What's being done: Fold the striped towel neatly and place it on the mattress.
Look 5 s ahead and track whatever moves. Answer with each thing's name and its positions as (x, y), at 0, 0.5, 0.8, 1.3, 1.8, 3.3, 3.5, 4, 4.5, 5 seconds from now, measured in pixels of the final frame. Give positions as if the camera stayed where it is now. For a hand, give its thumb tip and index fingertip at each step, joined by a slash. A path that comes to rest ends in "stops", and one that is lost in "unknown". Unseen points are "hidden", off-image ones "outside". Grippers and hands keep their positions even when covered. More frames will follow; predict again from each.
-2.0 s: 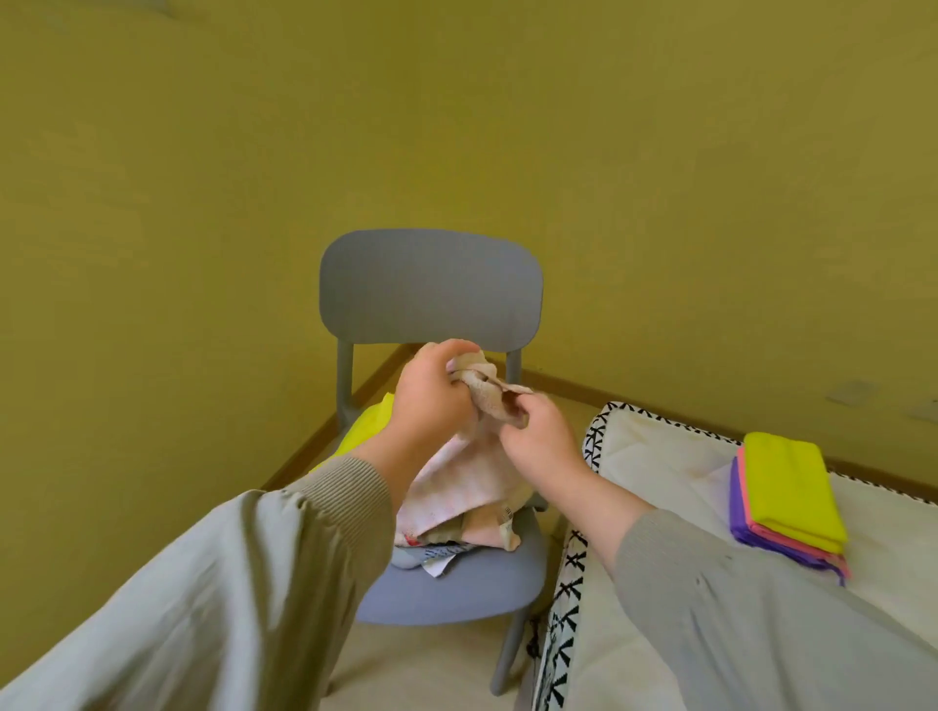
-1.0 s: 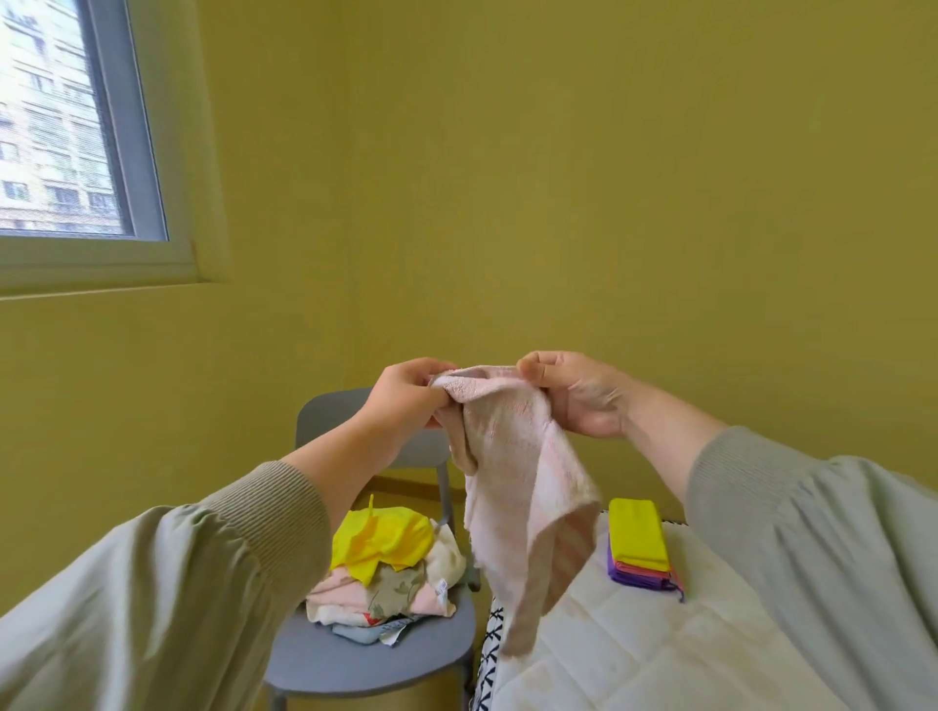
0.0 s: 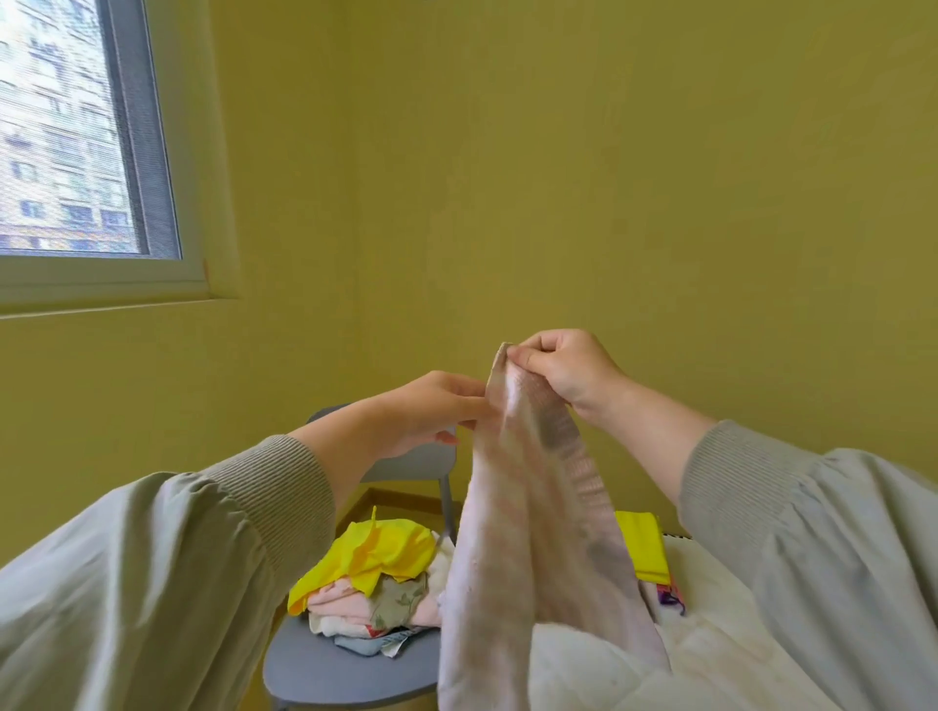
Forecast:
pink and white striped towel: (531, 535) (467, 546) (462, 530) (501, 531) (471, 505) (563, 664) (570, 611) (574, 660) (573, 673) (572, 683)
left hand: (497, 414)/(508, 415) (462, 351)/(466, 380) (460, 374)/(451, 392) (402, 372)/(392, 388) (343, 395)/(329, 421) (510, 524)/(500, 504) (502, 485)/(504, 488) (489, 645)/(494, 651) (467, 692)/(457, 677) (461, 687)/(463, 691)
right hand: (503, 349)/(509, 361) (482, 389)/(479, 398) (488, 390)/(500, 416) (537, 445)/(524, 445) (603, 394)/(575, 394) (631, 526)/(623, 521) (632, 481)/(631, 484) (669, 681)/(666, 675) outside outside

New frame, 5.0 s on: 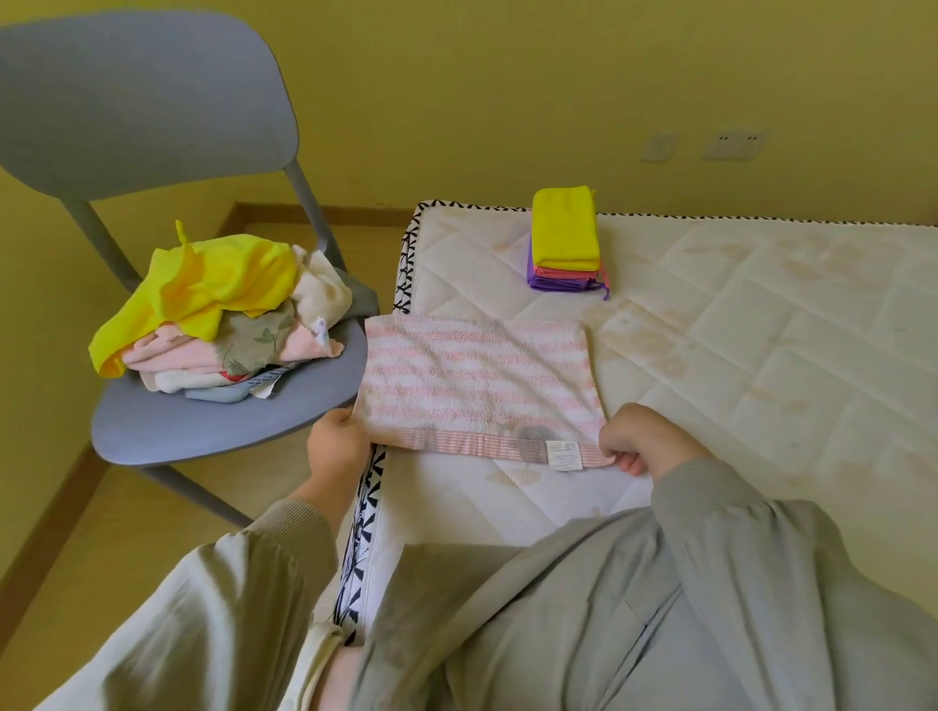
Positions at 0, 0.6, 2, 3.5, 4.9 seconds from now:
pink and white striped towel: (481, 390) (479, 386) (485, 390) (531, 382) (518, 383)
left hand: (353, 415)/(359, 415) (458, 380)/(451, 344) (468, 388)/(458, 352) (517, 352)/(514, 322) (496, 407)/(488, 369)
right hand: (617, 450)/(614, 452) (508, 390)/(510, 354) (587, 362)/(587, 373) (554, 363)/(565, 335) (519, 383)/(521, 348)

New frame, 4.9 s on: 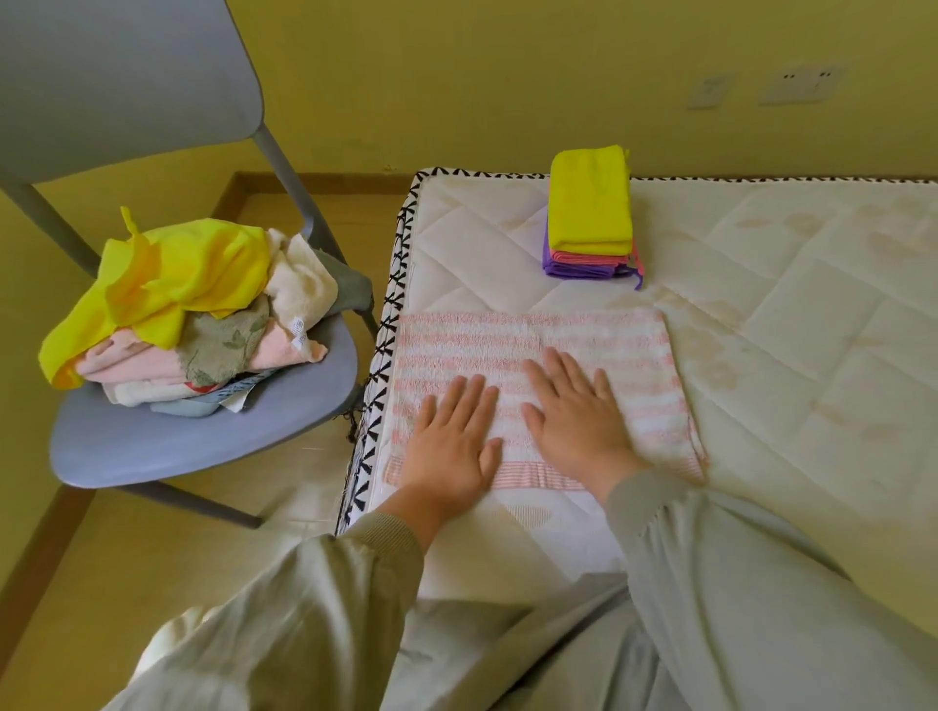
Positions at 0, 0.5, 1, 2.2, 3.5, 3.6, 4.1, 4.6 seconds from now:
pink and white striped towel: (528, 399) (535, 402) (529, 399) (478, 383) (276, 508) (252, 511) (277, 482) (232, 584)
left hand: (499, 431)/(491, 382) (485, 438)/(475, 384) (487, 441)/(476, 387) (528, 397)/(510, 409) outside outside outside outside
right hand: (529, 398)/(532, 353) (644, 386)/(680, 375) (651, 367)/(664, 340) (563, 362)/(566, 368) (205, 158)/(117, 196) (216, 145)/(123, 183) (65, 119)/(20, 137) (145, 45)/(56, 130)

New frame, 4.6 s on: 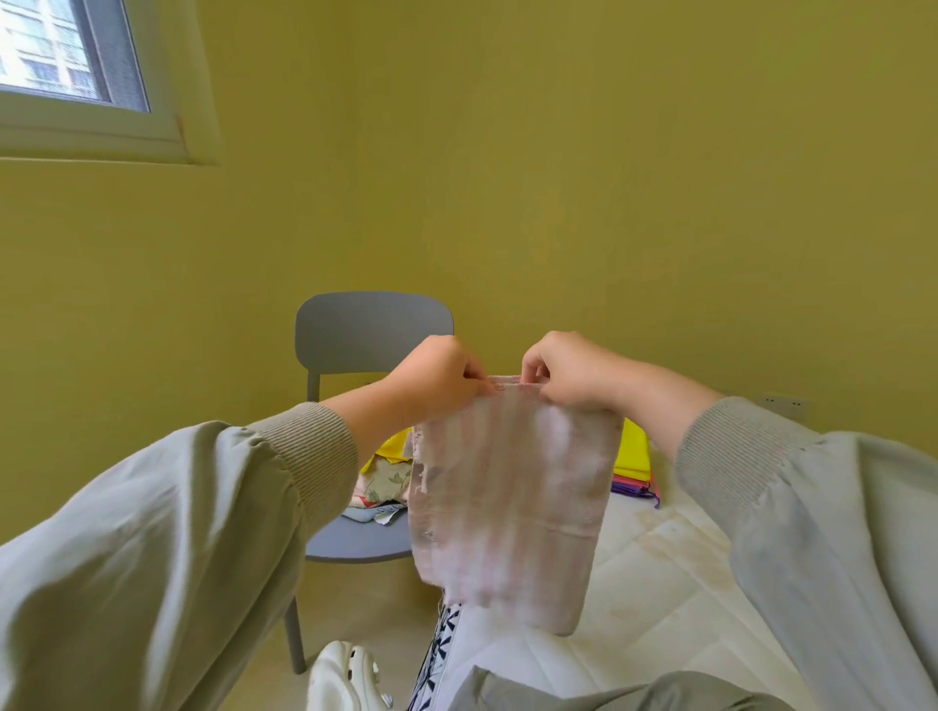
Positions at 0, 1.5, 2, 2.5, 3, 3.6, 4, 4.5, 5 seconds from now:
pink and white striped towel: (513, 501) (558, 469) (557, 527) (554, 529) (553, 562) (550, 569) (550, 572) (550, 570) (536, 572)
left hand: (488, 382)/(480, 393) (505, 414)/(496, 429) (491, 442)/(488, 455) (517, 447)/(519, 454) (502, 563)/(472, 552) (493, 593)/(474, 560) (485, 592)/(474, 555) (526, 562)/(528, 537) (516, 571)/(513, 544)
right hand: (544, 384)/(522, 391) (635, 399)/(643, 408) (636, 454)/(630, 456) (627, 469)/(621, 465) (611, 601)/(613, 594) (613, 635)/(617, 643) (619, 637)/(621, 644) (584, 567)/(587, 566) (536, 565)/(545, 537)

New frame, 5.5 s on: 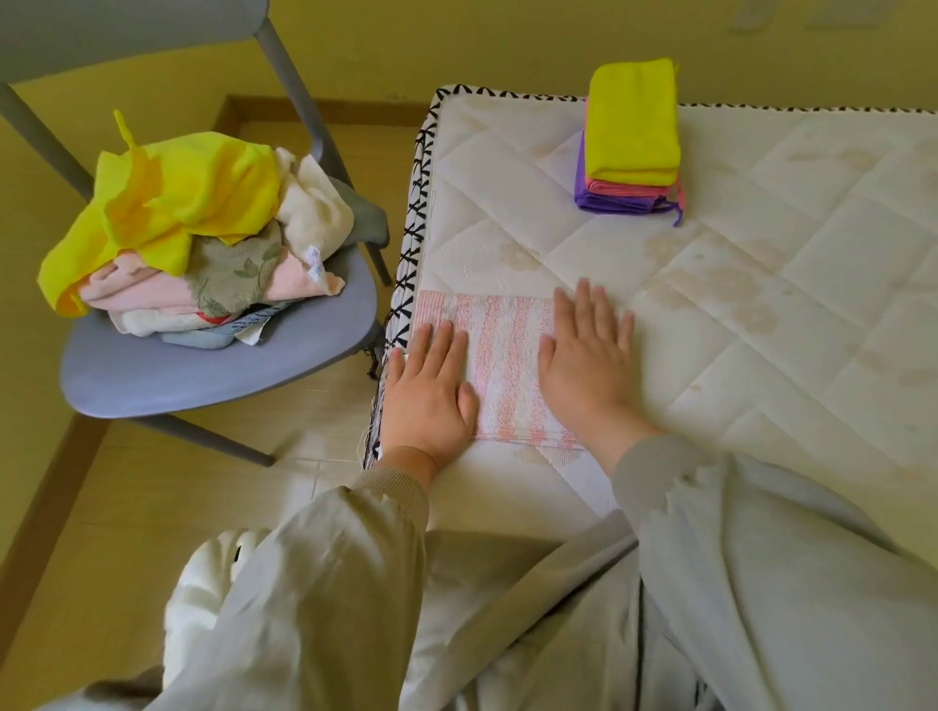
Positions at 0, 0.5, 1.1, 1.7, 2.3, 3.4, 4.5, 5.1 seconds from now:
pink and white striped towel: (507, 369) (522, 378) (505, 370) (525, 367) (513, 371) (516, 362) (517, 340) (522, 353)
left hand: (465, 378)/(458, 334) (531, 350)/(532, 306) (470, 345)/(440, 300) (475, 337)/(464, 291) (529, 295)/(537, 276) (453, 273)/(434, 253) (456, 317)/(462, 300) (459, 323)/(450, 309)
right hand: (552, 335)/(570, 285) (551, 351)/(564, 307) (546, 347)/(563, 301) (592, 316)/(589, 322) (557, 310)/(577, 319) (625, 237)/(638, 237) (570, 320)/(564, 307) (571, 328)/(581, 299)

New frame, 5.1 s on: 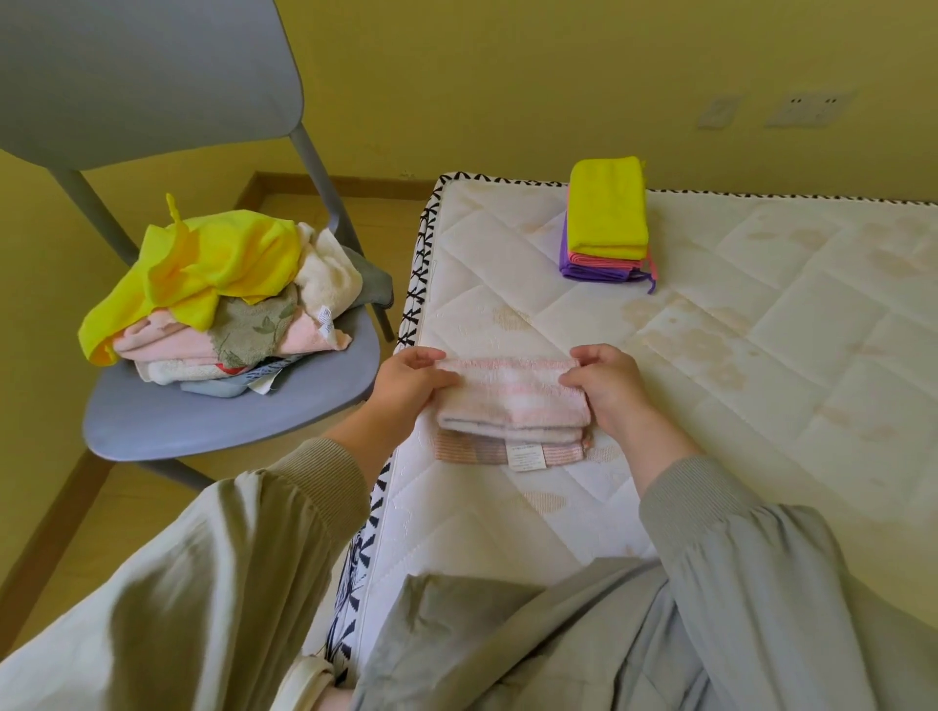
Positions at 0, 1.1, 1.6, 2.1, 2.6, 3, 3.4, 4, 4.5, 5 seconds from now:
pink and white striped towel: (511, 405) (506, 415) (504, 409) (492, 419) (508, 415) (534, 416) (540, 407) (629, 352) (705, 243) (683, 258)
left hand: (454, 376)/(446, 363) (453, 433)/(443, 374) (495, 406)/(489, 367) (475, 424)/(466, 376) (465, 420)/(430, 374) (490, 416)/(481, 421) (496, 432)/(492, 426) (542, 383)/(534, 341) (559, 345)/(551, 306) (562, 339)/(554, 301)
right hand: (556, 382)/(565, 356) (550, 433)/(564, 428) (509, 405)/(514, 360) (512, 417)/(516, 372) (544, 408)/(578, 391) (579, 376)/(575, 388) (549, 401)/(556, 406) (675, 350)/(670, 346) (746, 246)/(735, 236) (721, 250)/(721, 256)

